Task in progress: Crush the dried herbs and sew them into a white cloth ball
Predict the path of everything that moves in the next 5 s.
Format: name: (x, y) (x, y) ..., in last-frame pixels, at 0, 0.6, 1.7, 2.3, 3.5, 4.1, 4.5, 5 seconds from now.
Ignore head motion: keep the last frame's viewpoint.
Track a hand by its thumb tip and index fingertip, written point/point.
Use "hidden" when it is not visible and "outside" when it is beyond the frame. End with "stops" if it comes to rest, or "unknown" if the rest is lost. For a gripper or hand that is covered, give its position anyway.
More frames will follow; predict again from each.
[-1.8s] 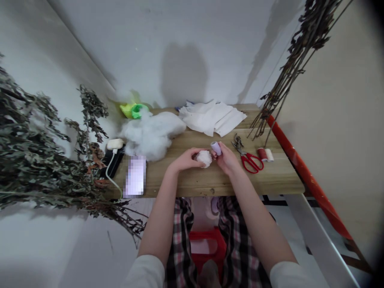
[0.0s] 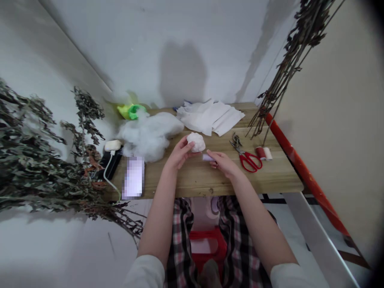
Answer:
white cloth ball: (196, 142) (196, 144) (205, 157) (203, 158) (206, 156) (203, 152) (204, 151) (201, 149)
lavender thread spool: hidden (209, 160) (215, 151) (215, 150) stops
left hand: (195, 143)/(195, 135) (191, 140)/(195, 137) (205, 158)/(207, 149) (207, 164)/(207, 153) (212, 164)/(207, 155) (208, 158)/(206, 148) (206, 157)/(206, 147) (203, 151)/(203, 144)

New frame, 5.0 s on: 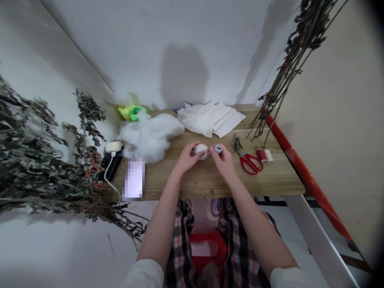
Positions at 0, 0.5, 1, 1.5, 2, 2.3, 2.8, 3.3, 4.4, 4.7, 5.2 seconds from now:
white cloth ball: (202, 151) (198, 149) (194, 145) (196, 146) (200, 147) (200, 146) (200, 147) (203, 151) (205, 154) (204, 157) (205, 159)
lavender thread spool: (217, 150) (214, 151) (206, 159) (206, 162) (205, 163) (204, 162) (204, 160) (208, 163) (214, 151) stops
left hand: (203, 153)/(203, 146) (201, 149)/(198, 145) (193, 142)/(191, 141) (194, 142)/(191, 140) (196, 142)/(193, 144) (195, 142)/(193, 145) (194, 141)/(197, 144) (197, 145)/(201, 145) (202, 148)/(204, 148) (205, 157)/(204, 153) (207, 167)/(207, 155)
right hand: (211, 149)/(211, 151) (209, 150)/(211, 151) (206, 153)/(203, 155) (200, 158)/(200, 162) (201, 158)/(199, 160) (200, 158)/(199, 159) (199, 162)/(198, 158) (203, 155)/(203, 153) (211, 153)/(209, 148) (209, 151)/(207, 150) (211, 153)/(211, 148)

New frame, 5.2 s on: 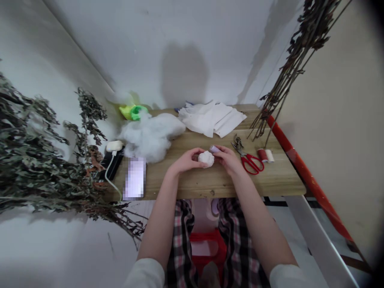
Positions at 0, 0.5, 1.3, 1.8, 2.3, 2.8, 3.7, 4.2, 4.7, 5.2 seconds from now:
white cloth ball: (206, 159) (207, 160) (205, 156) (203, 148) (201, 148) (202, 151) (199, 152) (200, 153) (198, 151) (199, 157)
lavender thread spool: (215, 150) (218, 149) (218, 153) (214, 155) (213, 157) (216, 154) (220, 153) (225, 153) (224, 155) (222, 155)
left hand: (208, 167)/(208, 155) (209, 169)/(208, 155) (210, 163)/(207, 152) (206, 152)/(203, 144) (201, 146)/(196, 148) (200, 149)/(200, 152) (195, 142)/(198, 153) (196, 144)/(197, 155) (191, 141)/(197, 151) (194, 143)/(206, 155)
right hand: (212, 153)/(212, 147) (213, 150)/(217, 145) (213, 152)/(211, 146) (208, 155)/(212, 150) (207, 153)/(212, 153) (211, 150)/(214, 151) (216, 147)/(219, 150) (223, 144)/(224, 148) (218, 147)/(222, 150) (215, 149)/(220, 151)

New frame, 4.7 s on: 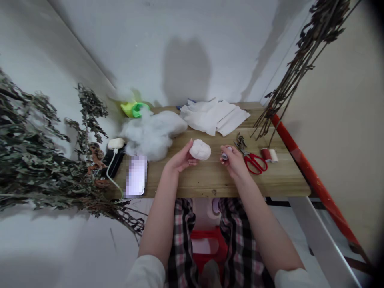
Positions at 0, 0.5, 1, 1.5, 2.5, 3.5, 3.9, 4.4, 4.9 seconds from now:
white cloth ball: (200, 150) (202, 155) (208, 166) (210, 163) (207, 159) stops
left hand: (194, 139)/(199, 150) (196, 142)/(208, 153) (212, 171)/(211, 160) (215, 173)/(213, 159) (213, 168)/(212, 154) (195, 147)/(198, 151) (204, 165)/(200, 157) (201, 161)/(199, 162) (204, 161)/(201, 162)
right hand: (221, 146)/(225, 148) (217, 147)/(222, 149) (219, 145)/(223, 149) (216, 144)/(220, 149) (214, 149)/(215, 156) (214, 152)/(217, 157) stops

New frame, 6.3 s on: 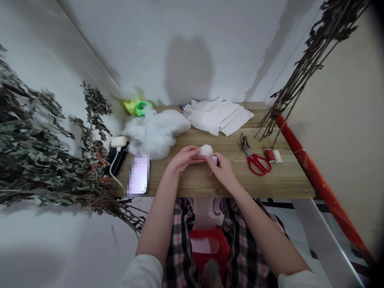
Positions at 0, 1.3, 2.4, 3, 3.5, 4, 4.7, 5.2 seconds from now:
lavender thread spool: (214, 161) (212, 160) (222, 156) (221, 155) (218, 157) (222, 154) (225, 152) (225, 152)
left hand: (202, 149)/(200, 150) (185, 146)/(192, 143) (199, 148)/(198, 144) (189, 160)/(191, 156) (200, 138)/(206, 137) unknown
right hand: (206, 159)/(209, 162) (206, 159)/(205, 160) (215, 149)/(218, 155) (213, 151)/(215, 156) (212, 153)/(212, 156) (214, 151)/(216, 155) (218, 149)/(219, 152) (218, 149)/(219, 153)

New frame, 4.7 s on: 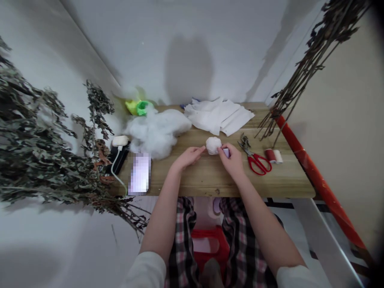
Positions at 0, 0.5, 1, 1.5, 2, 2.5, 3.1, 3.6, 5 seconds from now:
white cloth ball: (213, 146) (213, 146) (210, 148) (206, 150) (205, 152) (205, 154) (206, 157) (206, 161) (206, 153)
lavender thread spool: (226, 152) (226, 152) (222, 154) (219, 155) (223, 152) (223, 153) (221, 152) (218, 153) (214, 143)
left hand: (207, 146)/(209, 155) (207, 154)/(208, 158) (199, 151)/(200, 154) (210, 148)/(209, 146) (207, 152)/(205, 149) (206, 157)/(207, 147) (205, 159)/(207, 150) (208, 163)/(211, 154) (208, 151)/(210, 149)
right hand: (219, 149)/(220, 152) (219, 149)/(220, 152) (215, 152)/(216, 154) (211, 153)/(213, 155) (216, 154)/(217, 152) (219, 148)/(220, 149) (215, 154)/(218, 150) (219, 152)/(214, 150) (212, 146)/(212, 139)

